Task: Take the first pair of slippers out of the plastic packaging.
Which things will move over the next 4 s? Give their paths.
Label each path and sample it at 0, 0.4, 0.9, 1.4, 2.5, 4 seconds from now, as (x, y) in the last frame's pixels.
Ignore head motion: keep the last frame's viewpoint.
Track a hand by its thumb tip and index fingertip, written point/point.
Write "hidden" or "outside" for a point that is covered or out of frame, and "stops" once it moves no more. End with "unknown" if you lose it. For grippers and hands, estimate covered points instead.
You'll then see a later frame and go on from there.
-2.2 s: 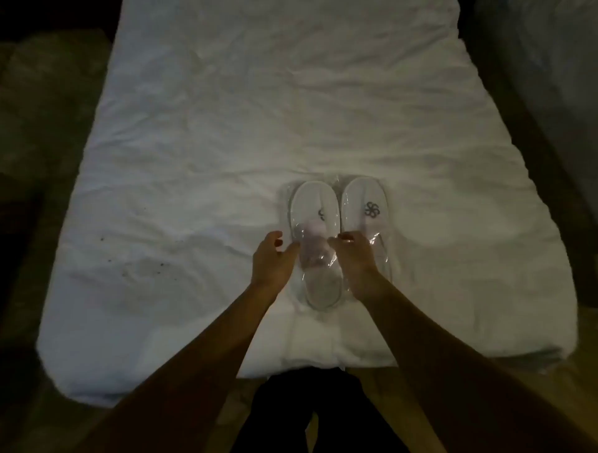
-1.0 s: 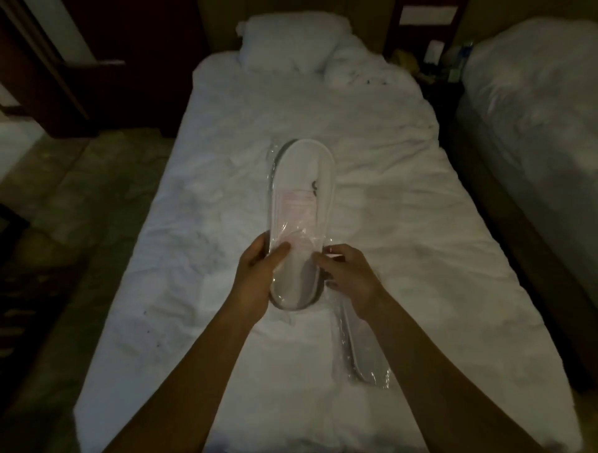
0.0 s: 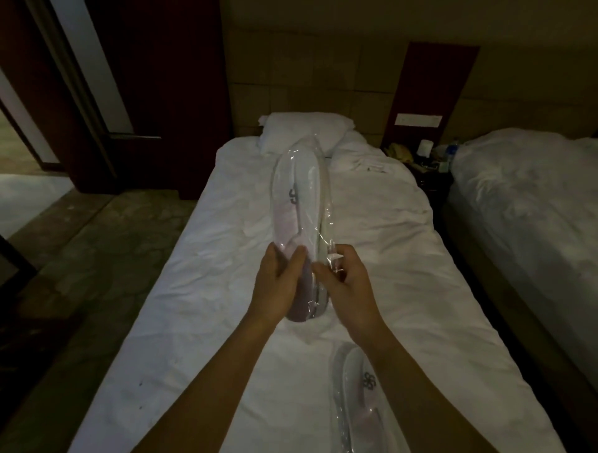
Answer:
white slipper with grey logo: (313, 229) (299, 238) (288, 218) (313, 207) (269, 220) (256, 297)
white slipper with grey logo: (293, 229) (283, 238) hidden hidden hidden hidden
clear plastic slipper bag: (303, 231) (297, 247) (285, 228) (311, 212) (266, 228) (253, 295)
left hand: (303, 245)/(295, 247) (313, 245)/(326, 263) (294, 232)/(317, 250) (307, 249)/(305, 245) (266, 249)/(268, 239) (265, 326)/(262, 319)
right hand: (314, 263)/(320, 252) (294, 275)/(300, 257) (274, 298)/(292, 269) (281, 290)/(279, 287) (287, 316)/(285, 309) (278, 357)/(276, 348)

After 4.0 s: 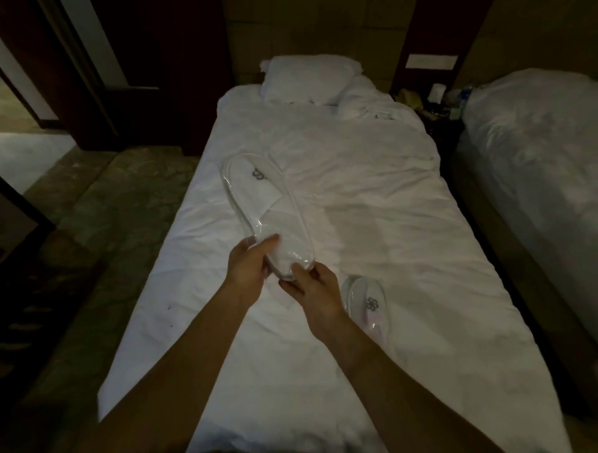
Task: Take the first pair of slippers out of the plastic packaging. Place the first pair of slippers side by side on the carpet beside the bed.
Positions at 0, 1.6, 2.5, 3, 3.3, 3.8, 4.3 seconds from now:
white slipper with grey logo: (272, 215) (327, 345) (371, 394) (384, 376) (346, 369) (229, 327) (103, 322)
white slipper with grey logo: hidden hidden hidden hidden hidden (199, 331) (72, 319)
clear plastic slipper bag: (269, 213) (305, 301) (306, 328) (307, 341) (312, 337) stops
left hand: (281, 239)/(277, 237) (307, 319)/(303, 325) unknown
right hand: (293, 264)/(291, 259) (351, 412)/(358, 407) outside outside/(400, 452) outside/(356, 436) (227, 414)/(222, 396) (76, 375)/(122, 348)

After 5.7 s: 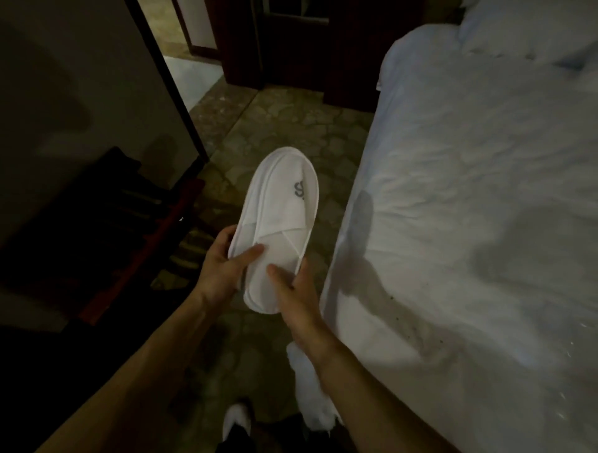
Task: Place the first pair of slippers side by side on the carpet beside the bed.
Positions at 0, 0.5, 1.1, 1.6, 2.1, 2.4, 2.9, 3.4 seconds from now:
white slipper with grey logo: (282, 229) (212, 264) (199, 234) (206, 263) (201, 297) (211, 309) (214, 313) (207, 317)
white slipper with grey logo: (249, 224) (240, 229) (228, 236) (245, 282) (255, 321) (259, 326) (265, 326) (252, 329)
left hand: (264, 245)/(250, 227) (189, 256)/(204, 234) (191, 245)/(170, 212) (184, 267)/(191, 257) (183, 297)/(190, 286) (191, 307)/(200, 297) (195, 310)/(205, 302) (188, 316)/(199, 307)
right hand: (267, 263)/(292, 253) (221, 243)/(221, 184) (194, 231)/(216, 225) (259, 272)/(254, 278) (279, 307)/(279, 306) (278, 309)/(281, 305) (283, 306)/(283, 302) (264, 308)/(272, 301)

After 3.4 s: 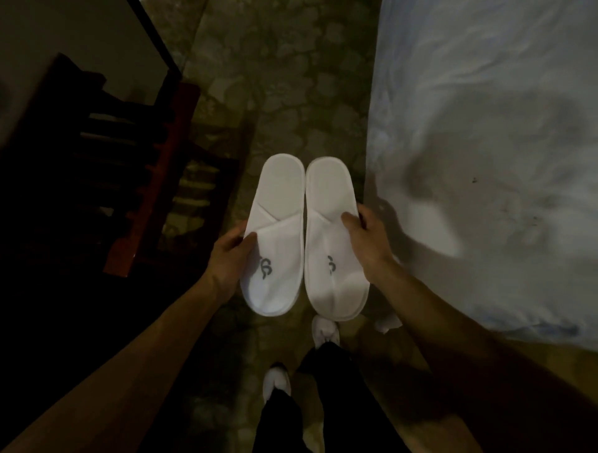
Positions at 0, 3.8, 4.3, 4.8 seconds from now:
white slipper with grey logo: (277, 234) hidden (329, 257) (330, 259)
white slipper with grey logo: (333, 238) hidden hidden (350, 261)

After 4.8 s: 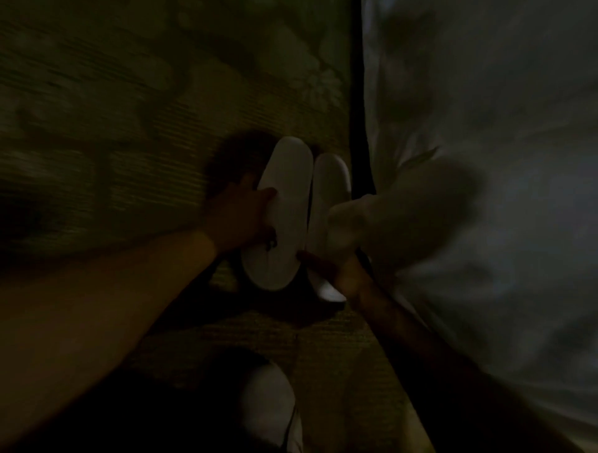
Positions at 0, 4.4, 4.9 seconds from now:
white slipper with grey logo: (282, 213) (290, 209) (328, 202)
white slipper with grey logo: (323, 224) hidden (423, 192)
left hand: (277, 238)/(274, 185) (293, 231)/(280, 200) unknown

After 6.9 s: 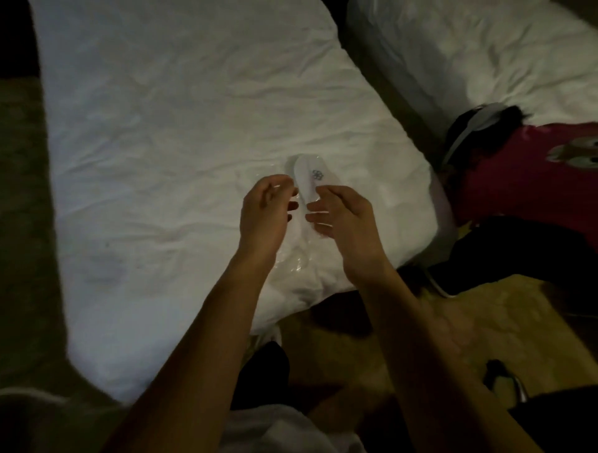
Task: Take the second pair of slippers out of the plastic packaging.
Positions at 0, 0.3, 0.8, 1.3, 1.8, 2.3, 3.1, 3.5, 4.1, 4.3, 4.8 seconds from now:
plastic-wrapped white slippers with flower logo: (318, 189) (318, 189) (318, 189) (318, 189) (322, 188) (323, 77) (340, 4) outside outside outside outside
left hand: (290, 182)/(293, 179) (316, 163)/(318, 162) (336, 172)/(330, 176) (329, 192)/(317, 204) (327, 203)/(318, 208) (336, 117)/(329, 113) (353, 40)/(316, 17) outside outside outside outside
right hand: (325, 190)/(314, 189) (354, 158)/(344, 159) (359, 165)/(353, 170) (340, 198)/(339, 199) (335, 202)/(335, 207) (354, 113)/(354, 103) (375, 44)/(373, 33) outside outside outside (379, 33)/(379, 14)

